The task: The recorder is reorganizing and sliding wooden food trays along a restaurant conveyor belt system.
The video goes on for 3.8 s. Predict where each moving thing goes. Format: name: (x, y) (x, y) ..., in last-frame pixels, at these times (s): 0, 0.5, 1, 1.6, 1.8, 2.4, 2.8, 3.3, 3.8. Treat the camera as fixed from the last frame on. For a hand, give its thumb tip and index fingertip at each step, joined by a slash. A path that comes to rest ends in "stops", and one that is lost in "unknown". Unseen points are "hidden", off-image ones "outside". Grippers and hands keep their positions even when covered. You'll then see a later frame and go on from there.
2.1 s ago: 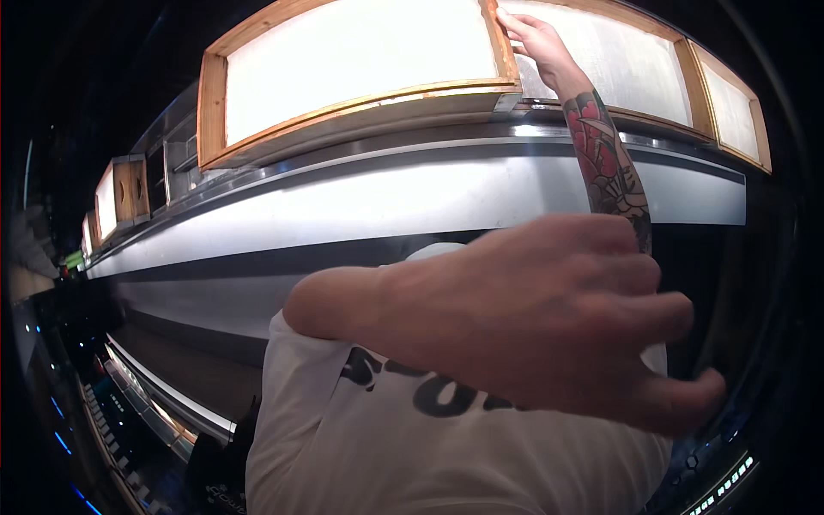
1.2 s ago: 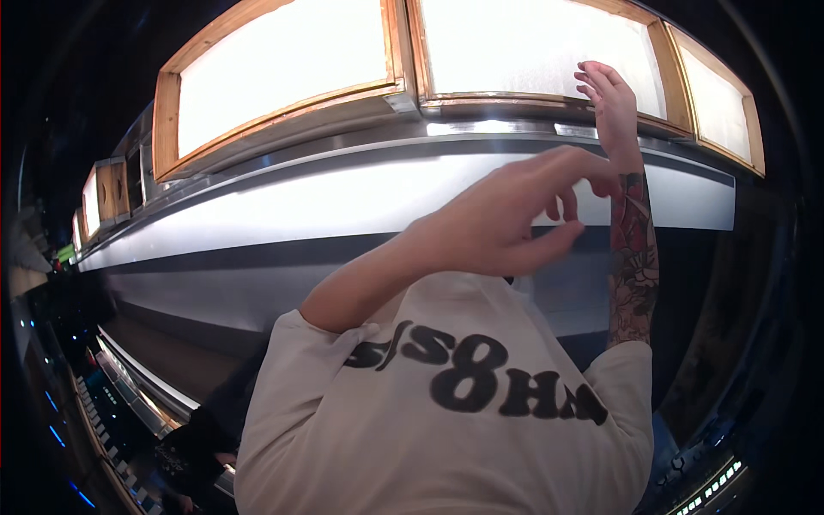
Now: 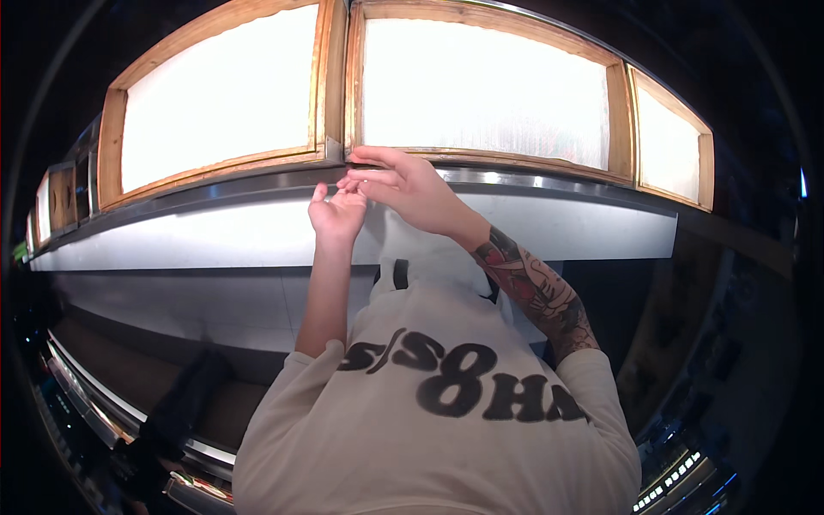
stack of two wooden trays with white liner: (219, 103) (223, 100) (201, 103) (191, 108) stops
single wooden tray with white liner: (487, 90) (487, 90) (487, 90) (487, 90) (526, 117) (496, 103) (493, 89) (580, 103) (678, 151)
left hand: (320, 185)/(344, 172) (333, 181)/(342, 168) (288, 161)/(301, 144) (333, 107)/(321, 101) (331, 110)/(319, 106) (295, 108)/(292, 98) (314, 109)/(313, 97) (337, 84)/(349, 87) (568, 75)/(556, 74)
right hand: (368, 188)/(358, 154) (345, 186)/(342, 147) (299, 178)/(278, 152) (607, 203)/(602, 199) (611, 185)/(602, 182) (601, 149)/(599, 140) (587, 119)/(591, 114) (665, 142)/(664, 132) (715, 172)/(710, 165)

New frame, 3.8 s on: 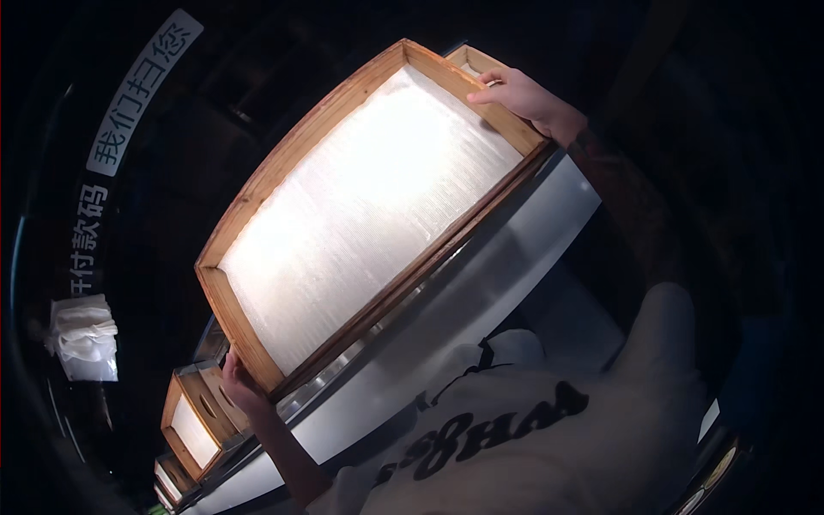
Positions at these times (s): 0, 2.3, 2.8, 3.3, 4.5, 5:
single wooden tray with white liner: (367, 212) (418, 185) (432, 190) (441, 184) (368, 141) (368, 141)
left hand: (225, 357)/(239, 337) (293, 262)/(303, 261) (297, 251)/(303, 250) (299, 235)/(301, 235) (339, 423)/(342, 419) (363, 468)/(363, 464)

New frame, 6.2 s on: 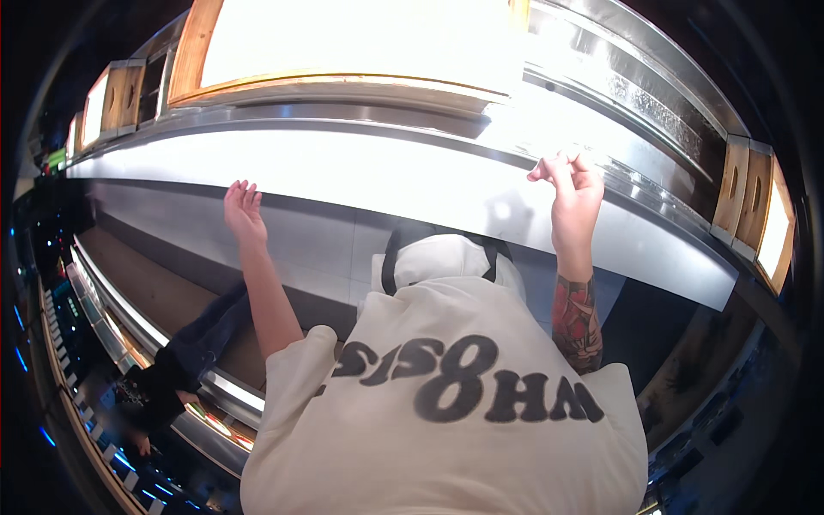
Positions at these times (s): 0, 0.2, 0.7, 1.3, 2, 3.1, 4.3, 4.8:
stack of two wooden trays with white liner: (354, 39) (354, 39) (360, 44) (373, 45) (414, 28) (449, 0) outside outside
left hand: (234, 190)/(238, 181) (200, 141)/(206, 132) (198, 100)/(214, 93) (192, 102)/(207, 95) (190, 98)/(202, 88) (272, 47)/(293, 46) (164, 264)/(166, 257) (149, 261)/(149, 257)
right hand: (550, 156)/(548, 162) (544, 127)/(537, 126) (560, 116)/(551, 106) (564, 123)/(556, 112) (625, 143)/(608, 126) (597, 167)/(627, 169) (150, 174)/(153, 173) (137, 179)/(138, 181)

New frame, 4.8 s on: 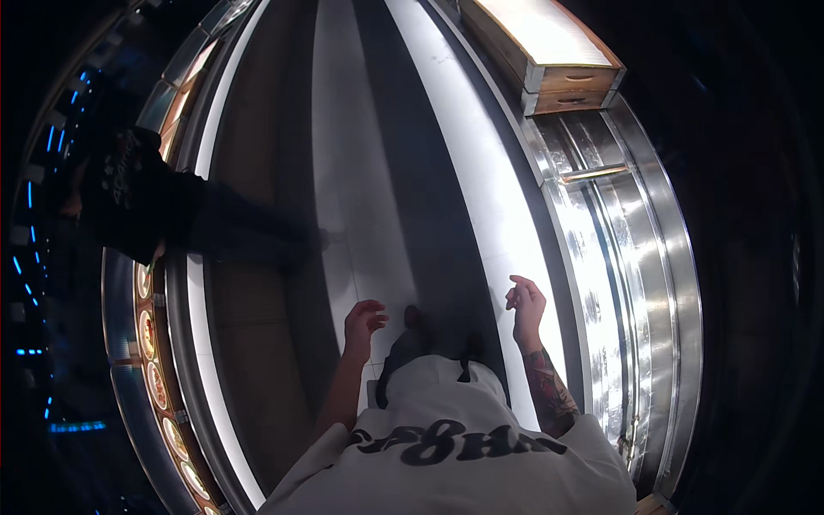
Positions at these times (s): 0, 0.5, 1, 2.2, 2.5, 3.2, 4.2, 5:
stack of two wooden trays with ribbed white liner: (551, 39) (551, 39) (551, 39) (538, 43) (539, 42) (537, 35) (543, 36) (568, 61)
left hand: (373, 311)/(376, 302) (345, 195)/(350, 195) (351, 98)/(355, 97) (478, 6)/(488, 18) (468, 3)/(475, 8) outside/(467, 9) (478, 6)/(489, 23) (497, 28)/(500, 43)
right hand: (519, 285)/(511, 278) (461, 178)/(457, 177) (451, 95)/(447, 96) (545, 145)/(555, 159) (544, 140)/(554, 150) (542, 138)/(548, 142) (549, 132)/(559, 144) (580, 219)/(594, 234)

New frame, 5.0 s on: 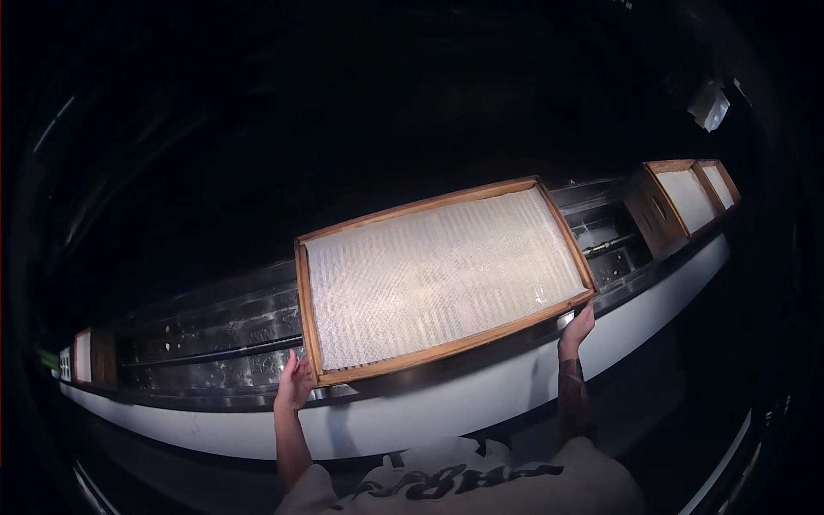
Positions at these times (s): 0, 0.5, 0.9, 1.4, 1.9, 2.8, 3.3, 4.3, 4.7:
stack of two wooden trays with ribbed white liner: (444, 281) (554, 242) (592, 231) (611, 223) (554, 228) stops
left hand: (286, 350)/(314, 354) (389, 329)/(403, 326) (481, 295)/(496, 298) (500, 308)/(513, 305) (383, 451)/(387, 438) (203, 509)/(205, 502) (170, 495)/(172, 490) (94, 425)/(96, 422) (66, 381)/(68, 377)
right hand: (591, 302)/(585, 293) (620, 287)/(622, 278) (638, 282)/(630, 281) (633, 279)/(623, 280) (527, 323)/(512, 325) (193, 422)/(194, 430) (156, 439)/(158, 440) (109, 393)/(110, 388) (110, 389)/(114, 382)

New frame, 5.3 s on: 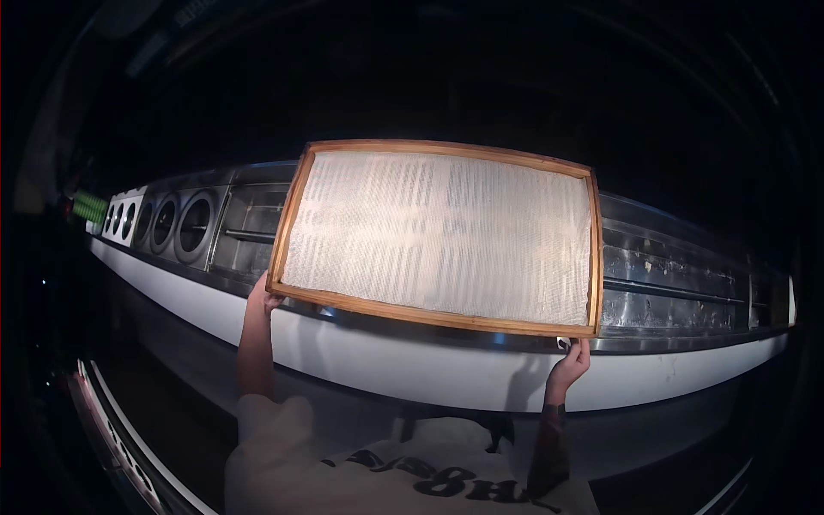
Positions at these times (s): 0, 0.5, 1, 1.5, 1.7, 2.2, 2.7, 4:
stack of two wooden trays with ribbed white liner: (438, 238) (451, 236) (511, 250) (531, 250) (549, 243) (605, 246) (622, 252) (770, 291)
left hand: (278, 265)/(288, 263) (279, 268)/(292, 267) (346, 271)/(353, 258) (356, 266)/(359, 254) (354, 267)/(355, 266) (389, 274)/(384, 268) (398, 301)/(400, 292) (745, 314)/(738, 319)
right hand: (580, 337)/(575, 328) (585, 346)/(581, 342) (649, 360)/(642, 350) (661, 361)/(653, 349) (671, 355)/(663, 345) (696, 362)/(696, 349) (697, 366)/(713, 350) (773, 353)/(774, 349)

